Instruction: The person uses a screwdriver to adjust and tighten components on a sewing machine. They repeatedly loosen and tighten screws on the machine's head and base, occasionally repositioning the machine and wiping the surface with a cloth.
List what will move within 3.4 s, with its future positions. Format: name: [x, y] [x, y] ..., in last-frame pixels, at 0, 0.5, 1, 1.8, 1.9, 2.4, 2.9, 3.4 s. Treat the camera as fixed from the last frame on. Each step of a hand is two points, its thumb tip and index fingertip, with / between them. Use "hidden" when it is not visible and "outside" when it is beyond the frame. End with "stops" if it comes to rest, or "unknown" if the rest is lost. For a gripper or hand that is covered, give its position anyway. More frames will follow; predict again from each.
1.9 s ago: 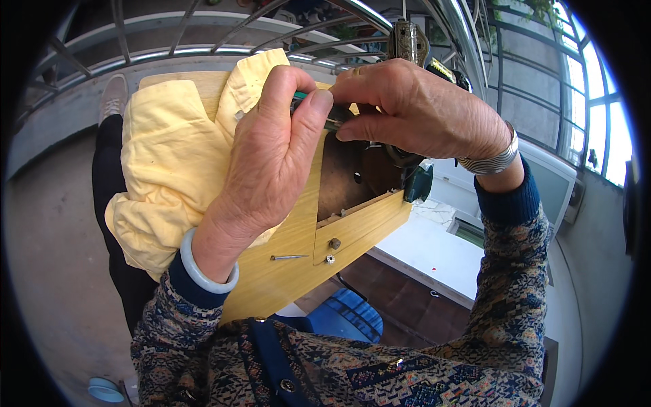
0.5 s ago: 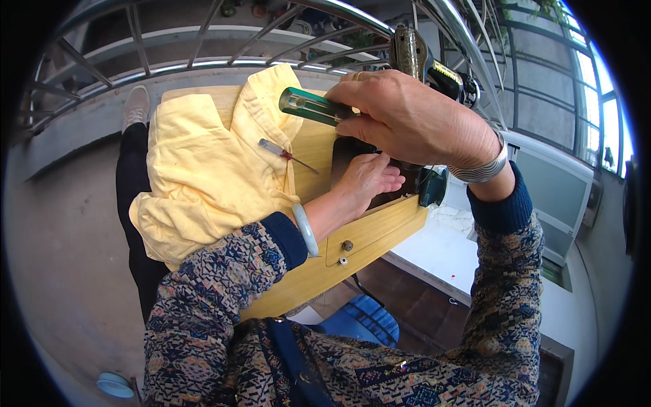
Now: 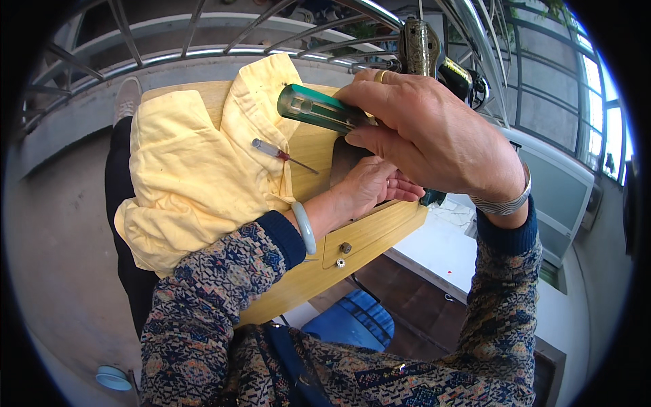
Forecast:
large green-handled screwdriver: [334, 114] [396, 78] [454, 93] [437, 210] [444, 207] [451, 178] [424, 146] [326, 123]
right hand: [357, 135]/[355, 111] [418, 124]/[391, 59] [450, 126]/[445, 79] [422, 208]/[427, 179] [425, 207]/[433, 175] [437, 185]/[441, 150] [416, 160]/[408, 126] [346, 137]/[314, 101]

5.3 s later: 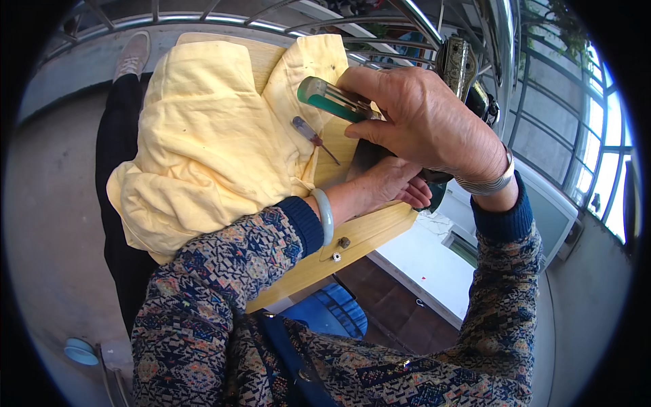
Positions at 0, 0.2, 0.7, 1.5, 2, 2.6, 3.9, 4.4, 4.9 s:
large green-handled screwdriver: [348, 106] [346, 128] [339, 119] [336, 135] [337, 129] [337, 121] [342, 125] [336, 128] [341, 118]
right hand: [355, 125]/[352, 102] [363, 152]/[343, 117] [346, 147]/[346, 113] [347, 164]/[337, 117] [341, 151]/[335, 118] [343, 145]/[335, 110] [337, 147]/[337, 114] [342, 147]/[317, 113] [337, 150]/[335, 114]

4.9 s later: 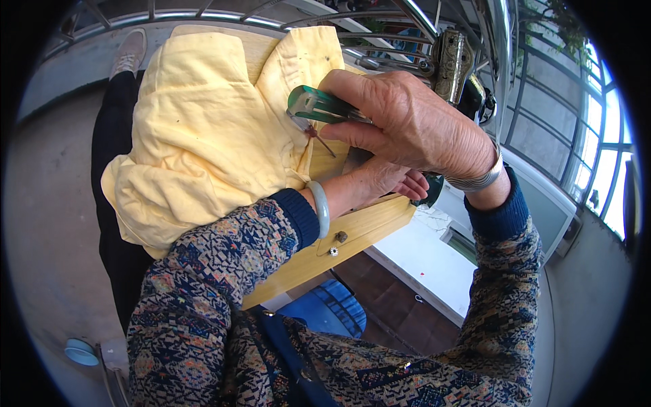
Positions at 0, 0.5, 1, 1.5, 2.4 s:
large green-handled screwdriver: [336, 109] [334, 118] [332, 108] [331, 123] [330, 127]

